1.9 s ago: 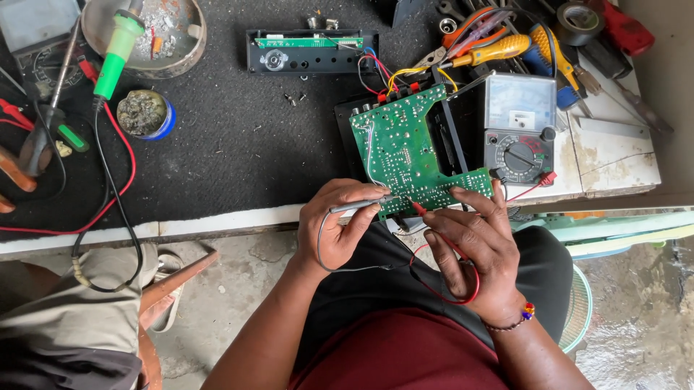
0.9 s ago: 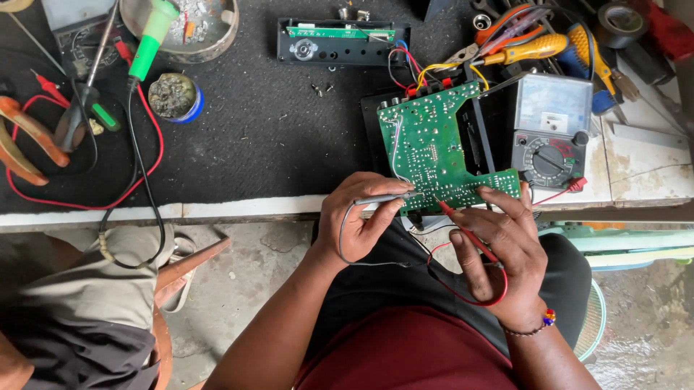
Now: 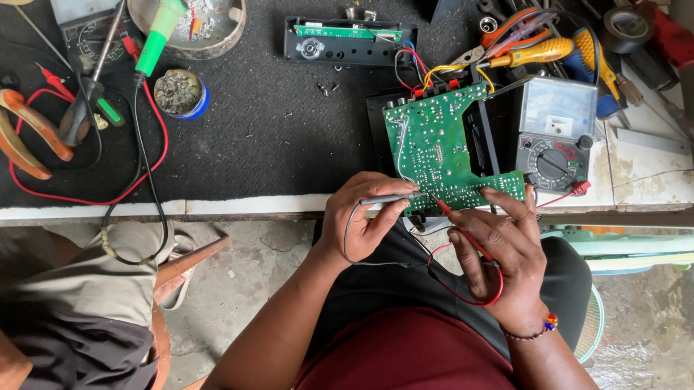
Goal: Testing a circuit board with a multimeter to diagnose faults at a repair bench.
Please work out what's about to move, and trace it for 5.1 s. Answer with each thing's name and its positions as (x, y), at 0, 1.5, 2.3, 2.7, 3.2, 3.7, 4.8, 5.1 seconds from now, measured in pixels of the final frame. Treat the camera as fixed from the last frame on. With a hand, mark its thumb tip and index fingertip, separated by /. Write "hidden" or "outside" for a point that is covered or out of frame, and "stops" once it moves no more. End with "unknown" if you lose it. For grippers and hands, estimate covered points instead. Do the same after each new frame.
red multimeter probe: (460, 225) (553, 222) (545, 202) (481, 219) (453, 236) (459, 206) (459, 204) (462, 214)
right hand: (457, 232)/(452, 220) (505, 238)/(528, 227) (517, 218)/(533, 187) (478, 241)/(471, 213) (451, 242)/(446, 233) (457, 212)/(457, 199) (454, 210)/(456, 202) (458, 220)/(459, 210)

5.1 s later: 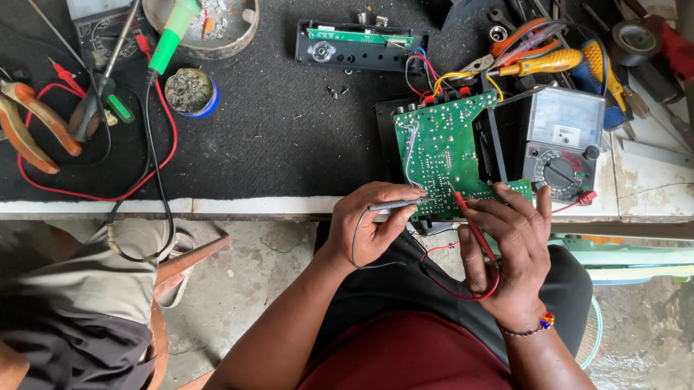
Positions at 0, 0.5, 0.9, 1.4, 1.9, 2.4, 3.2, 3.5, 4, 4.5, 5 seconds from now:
grey multimeter probe: (396, 205) (395, 204) (396, 205) (397, 204) (397, 205) (397, 204) (386, 194) (387, 194) (387, 192) (387, 193) (383, 189)
left hand: (411, 208)/(418, 194) (413, 207)/(419, 194) (412, 207)/(419, 194) (412, 208)/(419, 194) (412, 208)/(419, 194) (412, 207)/(418, 195) (401, 197)/(410, 186) (401, 197)/(409, 184) (401, 197)/(409, 188) (401, 196)/(411, 187) (399, 193)/(406, 178)

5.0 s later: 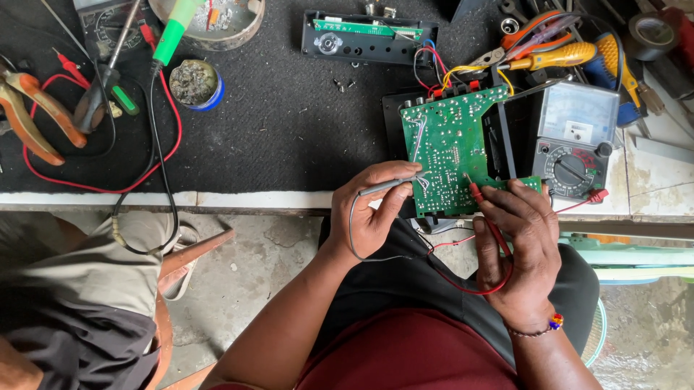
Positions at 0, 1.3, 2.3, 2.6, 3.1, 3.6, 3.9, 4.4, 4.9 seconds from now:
grey multimeter probe: (388, 184) (389, 171) (386, 174) (376, 146) (361, 127) (364, 126) (364, 126) (389, 119) (394, 121)
left hand: (405, 189)/(412, 173) (404, 176)/(410, 156) (404, 179)/(411, 160) (390, 151)/(393, 130) (378, 129)/(385, 115) (380, 129)/(385, 115) (380, 129)/(385, 116) (405, 123)/(411, 106) (412, 124)/(419, 107)

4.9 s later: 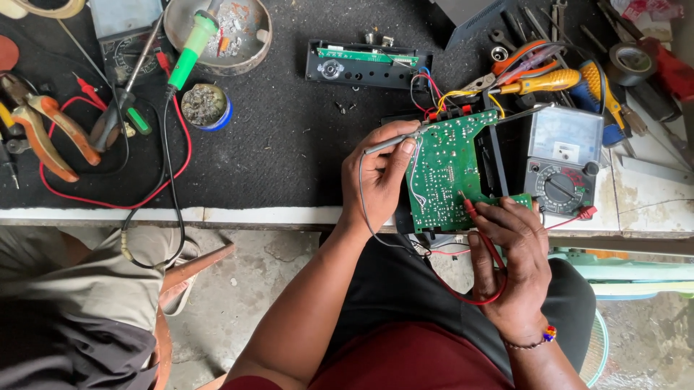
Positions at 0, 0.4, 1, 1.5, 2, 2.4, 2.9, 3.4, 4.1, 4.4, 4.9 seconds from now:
grey multimeter probe: (393, 142) (392, 140) (391, 139) (430, 139) (435, 127) (438, 126) (439, 125) (438, 127) (446, 130) (446, 130) (431, 129)
left hand: (409, 145)/(415, 129) (408, 143)/(415, 130) (407, 143)/(415, 128) (446, 138)/(450, 123) (449, 129)/(457, 114) (453, 128)/(461, 113) (453, 128)/(462, 114) (454, 128)/(463, 115) (460, 131)/(472, 116) (460, 132)/(473, 116) (445, 131)/(453, 113)

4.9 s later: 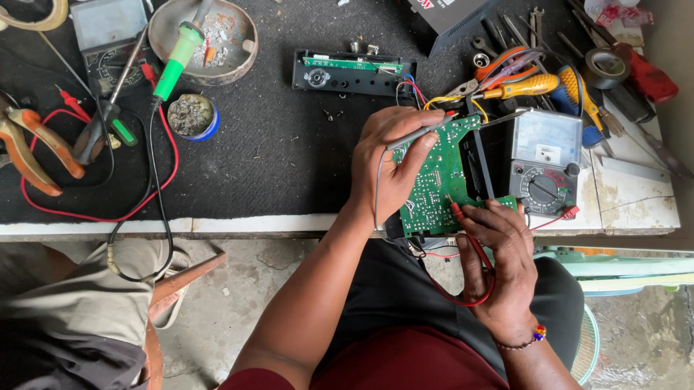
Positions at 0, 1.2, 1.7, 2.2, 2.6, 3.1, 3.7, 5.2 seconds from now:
grey multimeter probe: (416, 134) (385, 163) (394, 164) (392, 162) (391, 161) (390, 161) (398, 164) (397, 161)
left hand: (430, 135)/(437, 119) (400, 161)/(403, 146) (408, 161)/(413, 148) (406, 160)/(412, 145) (404, 159)/(409, 143) (404, 159)/(409, 143) (413, 156)/(419, 143) (411, 157)/(418, 142)

